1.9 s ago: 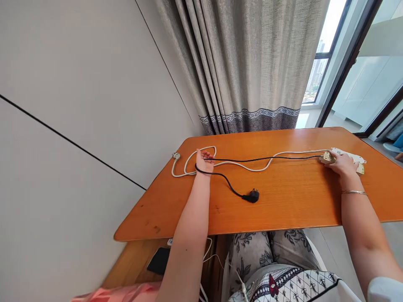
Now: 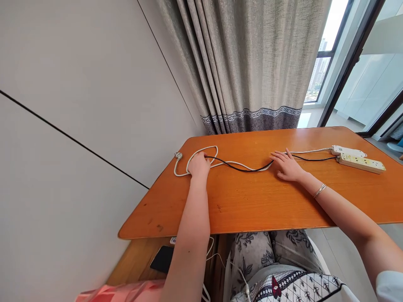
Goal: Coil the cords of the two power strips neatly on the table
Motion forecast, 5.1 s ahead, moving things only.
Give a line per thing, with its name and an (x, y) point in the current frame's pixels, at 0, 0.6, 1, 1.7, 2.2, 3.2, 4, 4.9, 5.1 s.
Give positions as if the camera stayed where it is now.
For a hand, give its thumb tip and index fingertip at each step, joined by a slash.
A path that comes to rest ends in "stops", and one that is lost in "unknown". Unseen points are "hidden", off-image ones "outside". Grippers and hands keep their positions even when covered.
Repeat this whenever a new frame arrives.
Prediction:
cream power strip with black cord: (361, 163) (360, 163) (352, 164) (313, 170) (300, 174) (260, 180) (251, 169) (247, 164) (250, 165)
white power strip with white cord: (349, 153) (347, 152) (338, 153) (306, 158) (288, 158) (256, 161) (243, 160) (237, 156) (238, 156)
left hand: (211, 160)/(208, 156) (238, 172)/(244, 165) (243, 164)/(239, 168) (241, 152)/(238, 161) (286, 165)/(283, 162) (250, 162)/(243, 164) (220, 138)/(225, 152) (217, 137)/(222, 148) (221, 138)/(226, 147)
right hand: (278, 172)/(270, 157) (270, 169)/(270, 170) (270, 138)/(273, 143) (289, 68)/(293, 78) (269, 34)/(272, 60) (324, 99)/(326, 101) (287, 145)/(287, 144) (278, 136)/(276, 135) (268, 151)/(271, 155)

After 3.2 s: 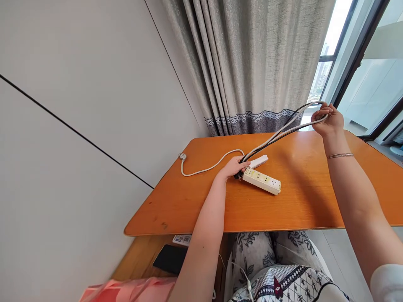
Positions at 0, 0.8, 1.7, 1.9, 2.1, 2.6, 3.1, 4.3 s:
cream power strip with black cord: (262, 181) (254, 170) (250, 165) (253, 165) (257, 168) (276, 177) (279, 178) (278, 185)
white power strip with white cord: (258, 162) (245, 161) (240, 157) (241, 157) hidden hidden hidden (263, 167)
left hand: (253, 163)/(246, 165) (225, 139)/(229, 153) (221, 139)/(226, 149) (226, 139)/(230, 148) (234, 145)/(240, 151) (247, 170)/(263, 168) (269, 168)/(261, 173) (260, 170)/(254, 171)
right hand: (325, 103)/(327, 105) (289, 147)/(289, 146) (280, 138)/(278, 137) (270, 153)/(273, 156) (259, 175)/(266, 177) (262, 142)/(262, 151) (259, 143)/(265, 146) (263, 151)/(261, 151)

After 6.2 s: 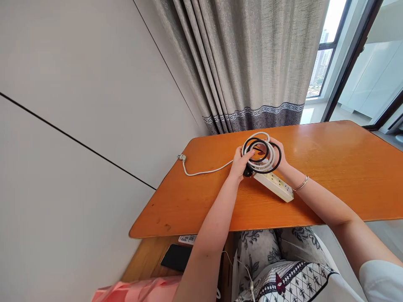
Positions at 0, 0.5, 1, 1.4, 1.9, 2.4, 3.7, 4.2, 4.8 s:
left hand: (256, 149)/(248, 149) (257, 149)/(254, 151) (257, 150)/(250, 149) (253, 148)/(238, 148) (247, 149)/(243, 147) (248, 149)/(244, 147) (258, 159)/(257, 161) (261, 158)/(257, 161) (257, 155)/(256, 158)
right hand: (254, 146)/(261, 144) (256, 144)/(262, 143) (257, 147)/(262, 153) (256, 147)/(260, 151) (261, 139)/(256, 150) (255, 146)/(256, 149) (257, 149)/(255, 141) (257, 146)/(251, 144) (252, 159)/(244, 148)

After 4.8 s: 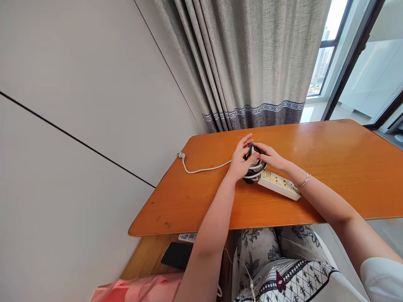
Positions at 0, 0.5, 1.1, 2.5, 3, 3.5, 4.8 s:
cream power strip with black cord: (280, 185) (279, 186) (280, 186) (286, 179) (285, 181) (286, 180) (287, 175)
left hand: (258, 154)/(257, 156) (253, 155)/(260, 155) (247, 147)/(256, 141) (261, 175)/(256, 144) (254, 153)/(254, 136) (259, 153)/(257, 145) (268, 161)/(262, 149)
right hand: (253, 157)/(245, 146) (251, 180)/(242, 150) (245, 164)/(241, 151) (261, 144)/(249, 141) (260, 143)/(252, 140) (262, 143)/(255, 142) (268, 142)/(263, 132)

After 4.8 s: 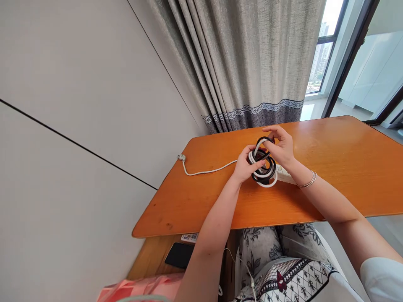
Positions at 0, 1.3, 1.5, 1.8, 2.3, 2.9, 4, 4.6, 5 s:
cream power strip with black cord: (285, 174) (292, 173) (288, 175) (285, 173) (292, 171) (286, 169) (271, 165) (256, 165) (241, 165)
white power strip with white cord: hidden hidden hidden hidden hidden hidden (266, 164) (262, 160) (239, 153)
left hand: (266, 161)/(260, 149) (220, 165)/(220, 164) (229, 151)/(230, 150) (248, 149)/(247, 148) (264, 167)/(249, 138) (277, 168)/(258, 143) (278, 169)/(263, 150) (261, 156)/(256, 152) (248, 160)/(235, 149)
right hand: (266, 142)/(260, 132) (266, 141)/(260, 134) (257, 151)/(254, 148) (256, 148)/(257, 148) (274, 126)/(276, 123) (281, 120)/(287, 122) (288, 114)/(294, 117) (279, 122)/(284, 127) (258, 145)/(260, 146)

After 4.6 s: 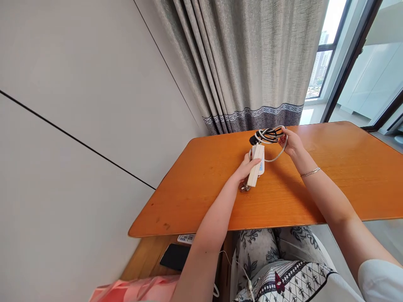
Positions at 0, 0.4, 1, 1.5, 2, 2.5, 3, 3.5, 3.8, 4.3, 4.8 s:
cream power strip with black cord: (255, 167) (241, 166) (209, 162) (190, 167) (187, 169) (185, 170) stops
white power strip with white cord: (261, 162) (238, 154) (203, 155) (182, 162) (179, 164) (175, 168) stops
left hand: (260, 158)/(256, 154) (247, 162)/(234, 150) (217, 162)/(199, 153) (198, 166)/(180, 161) (197, 169)/(178, 163) (192, 172)/(185, 164) (196, 169)/(192, 161) (250, 168)/(249, 161) stops
right hand: (279, 125)/(283, 130) (258, 147)/(259, 148) (252, 160)/(252, 160) (252, 162)/(253, 161) (252, 162)/(252, 161) (252, 162)/(252, 161) (251, 162)/(252, 162) (258, 165)/(260, 156) stops

